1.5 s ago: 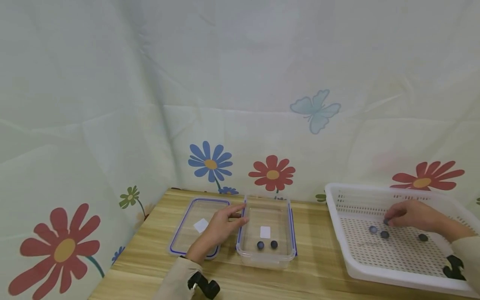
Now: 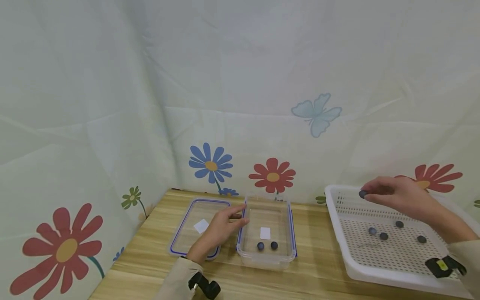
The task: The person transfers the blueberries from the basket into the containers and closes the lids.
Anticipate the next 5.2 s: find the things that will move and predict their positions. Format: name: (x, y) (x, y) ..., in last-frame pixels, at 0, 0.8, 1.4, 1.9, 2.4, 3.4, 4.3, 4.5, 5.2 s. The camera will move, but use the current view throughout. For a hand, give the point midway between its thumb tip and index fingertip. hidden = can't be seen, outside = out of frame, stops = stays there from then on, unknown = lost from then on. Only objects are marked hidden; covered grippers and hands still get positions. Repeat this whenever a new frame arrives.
dark blueberry: (362, 194) (344, 187) (321, 189) (300, 198) (281, 212) (273, 226) (261, 251) stops
right hand: (355, 194) (338, 187) (316, 190) (294, 200) (276, 213) (267, 224) (276, 212) (285, 205) (313, 179)

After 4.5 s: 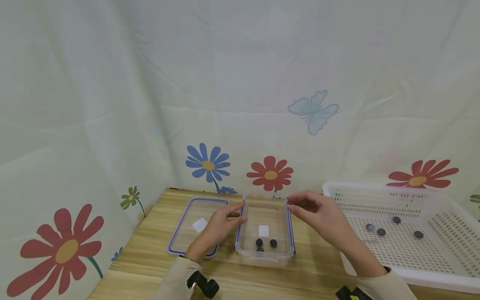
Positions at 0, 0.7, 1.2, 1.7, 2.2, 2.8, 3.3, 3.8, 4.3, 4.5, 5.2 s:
right hand: (283, 204) (311, 178) (332, 172) (347, 175) (353, 183) (360, 193) (361, 204) (362, 214) (362, 220) (362, 222) (359, 224)

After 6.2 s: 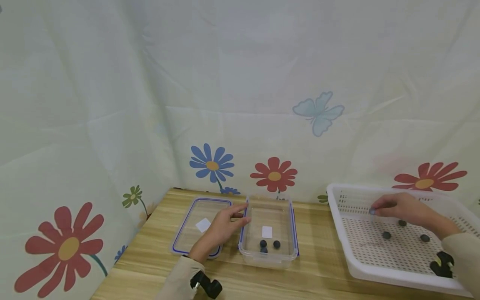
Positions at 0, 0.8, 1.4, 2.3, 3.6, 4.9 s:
pale blue blueberry: (372, 211) (363, 189) (341, 190) (312, 199) (275, 224) (276, 246)
right hand: (364, 211) (356, 188) (336, 189) (306, 199) (271, 222) (269, 226)

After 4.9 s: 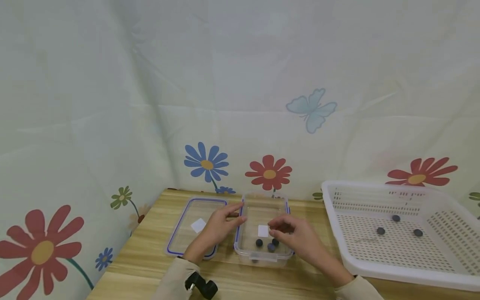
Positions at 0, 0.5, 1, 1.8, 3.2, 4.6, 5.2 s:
right hand: (263, 227) (265, 223) (279, 209) (309, 191) (356, 176) (370, 207) (369, 220)

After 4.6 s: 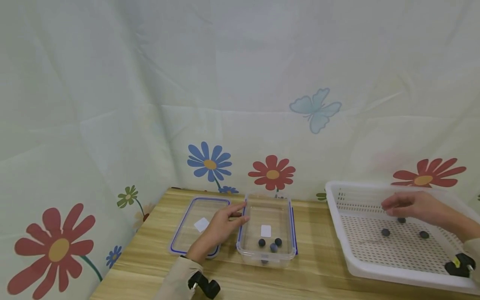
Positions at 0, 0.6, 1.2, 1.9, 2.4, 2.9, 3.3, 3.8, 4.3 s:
dark blueberry: (385, 232) (385, 232) (384, 232) (382, 226) (375, 205) (363, 190) (349, 185) (328, 190) (305, 201)
right hand: (375, 208) (374, 221) (375, 227) (373, 223) (367, 205) (356, 191) (344, 185) (324, 190) (301, 200)

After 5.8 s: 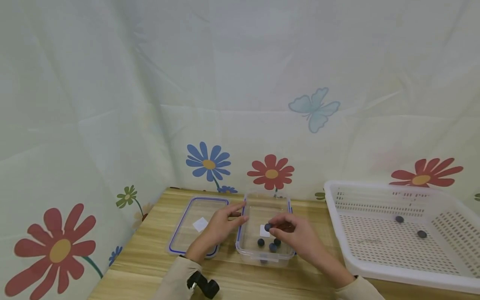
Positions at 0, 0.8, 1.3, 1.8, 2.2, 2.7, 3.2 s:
dark blueberry: (268, 227) (246, 256) stops
right hand: (264, 225) (261, 228) (270, 215) (294, 193) (316, 177) (351, 169) (372, 170)

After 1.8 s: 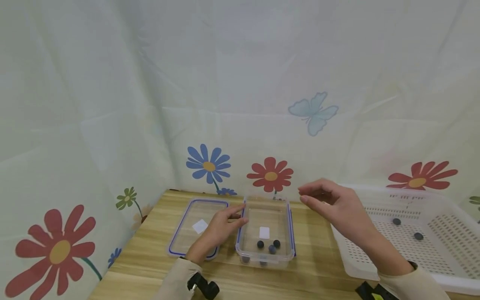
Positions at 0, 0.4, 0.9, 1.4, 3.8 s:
right hand: (293, 194) (315, 179) (349, 171) (370, 173) (387, 217)

